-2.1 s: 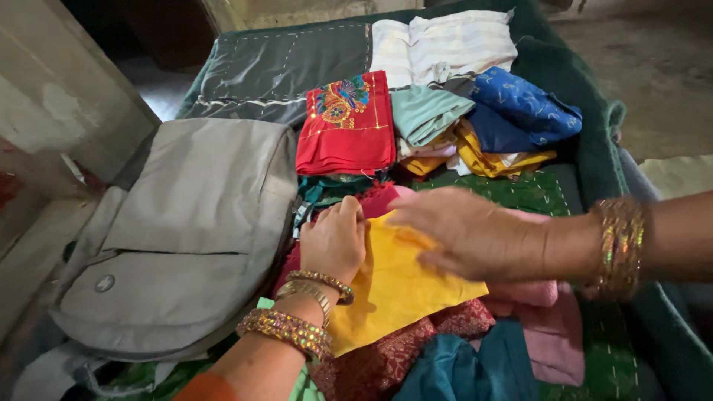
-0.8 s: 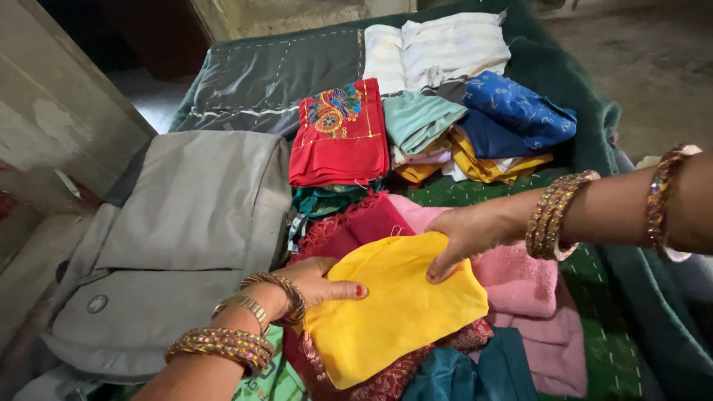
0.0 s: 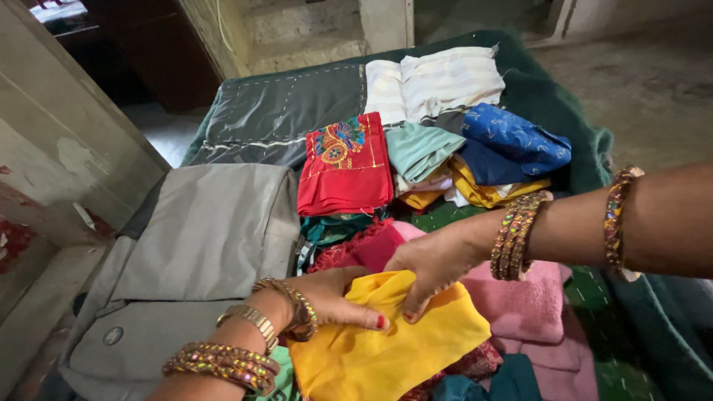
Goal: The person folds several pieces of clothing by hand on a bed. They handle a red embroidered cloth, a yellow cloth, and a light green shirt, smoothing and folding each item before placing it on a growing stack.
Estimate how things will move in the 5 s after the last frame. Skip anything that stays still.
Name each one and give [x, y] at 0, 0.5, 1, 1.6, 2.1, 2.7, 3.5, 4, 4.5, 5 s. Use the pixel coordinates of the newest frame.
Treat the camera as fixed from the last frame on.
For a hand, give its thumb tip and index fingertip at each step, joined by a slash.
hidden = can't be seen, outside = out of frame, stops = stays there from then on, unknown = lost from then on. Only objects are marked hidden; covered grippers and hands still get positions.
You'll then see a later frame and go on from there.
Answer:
yellow cloth: [384, 336] [373, 307] [363, 292] [366, 234] [381, 219] [367, 229] [330, 108] [326, 91] [344, 161] [338, 159]
left hand: [381, 325]/[379, 288] [368, 276]/[380, 262] [343, 246]/[341, 248] [315, 203]/[327, 198] [343, 208]/[366, 204] [327, 203]/[342, 199] [294, 115]/[291, 93] [311, 131]/[300, 89] [349, 200]/[333, 170] [358, 221]/[341, 169]
right hand: [410, 321]/[393, 308] [382, 259]/[364, 233] [394, 239]/[396, 220] [369, 205]/[347, 203] [375, 181]/[359, 178] [382, 217]/[366, 201] [371, 78]/[367, 75] [374, 107]/[365, 69] [385, 193]/[377, 166] [383, 194]/[370, 174]

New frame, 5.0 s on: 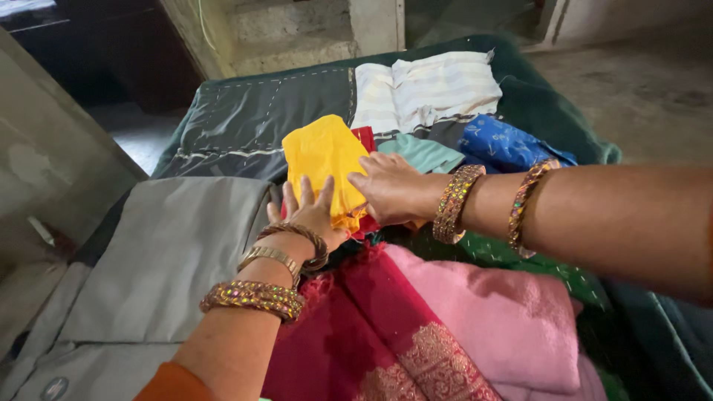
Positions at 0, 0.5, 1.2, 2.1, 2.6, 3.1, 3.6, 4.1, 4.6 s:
yellow cloth: [325, 167] [324, 164] [377, 270] stops
left hand: [347, 235]/[329, 178] [359, 244]/[334, 184] [388, 296]/[367, 190] outside/[397, 324] outside/[337, 275] outside/[253, 323] outside [187, 223]/[177, 235] [135, 296]/[68, 132]
right hand: [374, 206]/[360, 184] [368, 215]/[331, 182] [379, 250]/[314, 171] outside/[351, 392] [402, 368]/[336, 342] outside/[339, 394] outside [309, 300]/[178, 219] [270, 140]/[235, 103]

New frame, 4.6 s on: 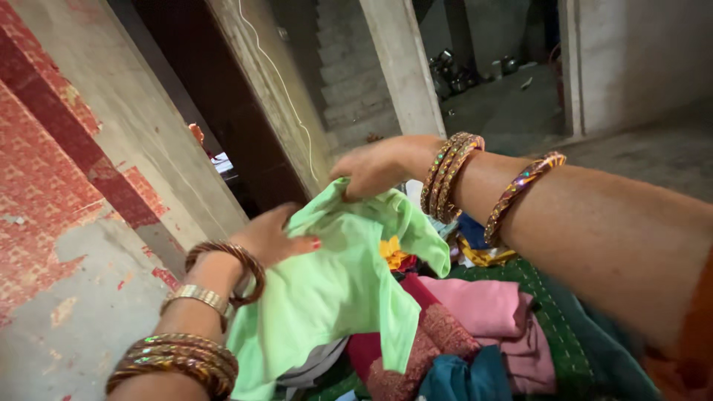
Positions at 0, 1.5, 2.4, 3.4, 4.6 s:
light green printed shirt: [329, 278] [420, 220] [471, 244] [401, 256] [390, 266]
left hand: [319, 241]/[300, 208] [375, 143]/[386, 149] [402, 202]/[379, 167] [350, 198]/[333, 209] [323, 216]/[321, 221]
right hand: [348, 202]/[340, 196] [403, 150]/[442, 114] [388, 173]/[395, 171] [431, 196]/[444, 185] [440, 177]/[439, 176]

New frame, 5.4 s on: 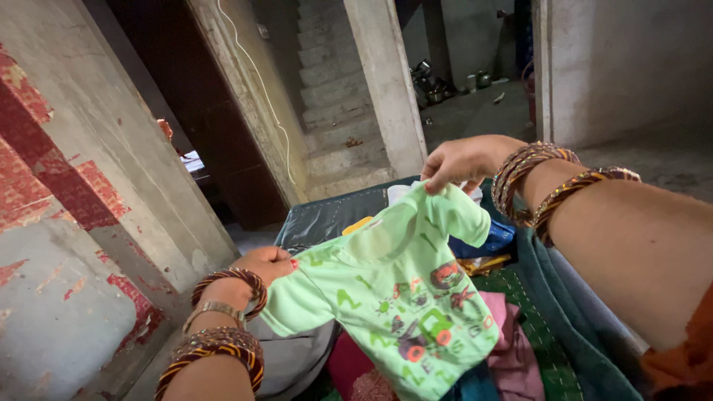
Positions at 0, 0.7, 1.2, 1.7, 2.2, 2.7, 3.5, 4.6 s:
light green printed shirt: [396, 290] [379, 272] [354, 252] [346, 242] [354, 252] [333, 227] [248, 153] [258, 190]
left hand: [299, 262]/[295, 264] [323, 183]/[319, 184] [308, 146]/[309, 158] [292, 146]/[281, 153] [310, 121]/[317, 138] [296, 126]/[304, 134] [82, 93]/[105, 78] [92, 123]/[112, 106]
right hand: [428, 191]/[425, 189] [338, 165]/[354, 177] [309, 133]/[318, 147] [307, 119]/[314, 131] [295, 98]/[301, 108] [286, 142]/[282, 127] [393, 256]/[402, 253] [394, 276]/[403, 270]

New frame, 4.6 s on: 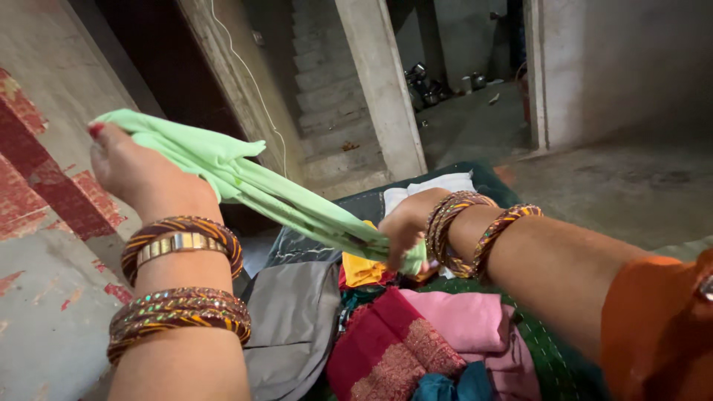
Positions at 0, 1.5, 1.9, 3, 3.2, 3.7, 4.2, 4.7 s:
light green printed shirt: [256, 187] [280, 236] [344, 264] [368, 284] [356, 265] [364, 254] [377, 270] [359, 241]
left hand: [88, 123]/[108, 105] [294, 149]/[295, 158] [311, 163]/[311, 170] [288, 222]/[290, 226] [274, 197]/[283, 206] [270, 208]/[268, 217] [263, 207]/[269, 215] [270, 214]/[278, 197]
right hand: [396, 271]/[405, 265] [376, 222]/[381, 208] [298, 167]/[303, 172] [408, 198]/[410, 193] [401, 185]/[401, 183] [399, 177]/[399, 178] [395, 148]/[401, 153] [379, 156]/[372, 154]

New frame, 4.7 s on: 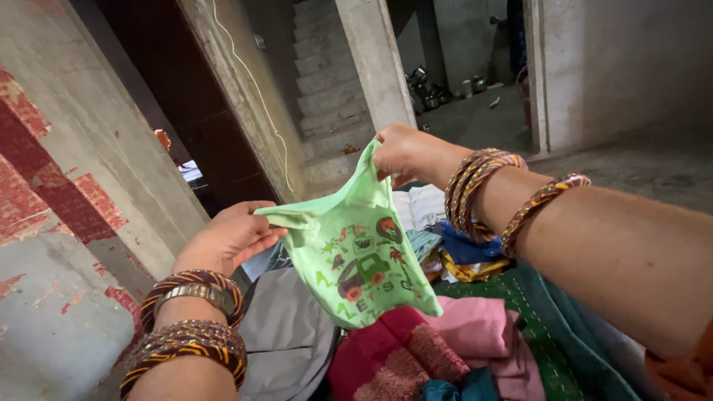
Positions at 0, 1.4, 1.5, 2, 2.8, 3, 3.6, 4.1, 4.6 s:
light green printed shirt: [356, 251] [359, 282] [362, 283] [355, 289] [358, 278] [360, 281] [361, 282] [363, 293] [357, 293]
left hand: [267, 225]/[275, 207] [284, 213]/[281, 211] [287, 212]/[282, 211] [288, 206]/[277, 202] [288, 217]/[280, 213] [288, 216]/[279, 213] [290, 214]/[288, 211] [308, 212]/[298, 215] [306, 212]/[292, 217]
right hand: [375, 166]/[368, 165] [364, 180]/[357, 177] [360, 182]/[359, 177] [350, 187]/[356, 177] [351, 187]/[356, 176] [351, 187]/[356, 176] [352, 188]/[358, 181] stops

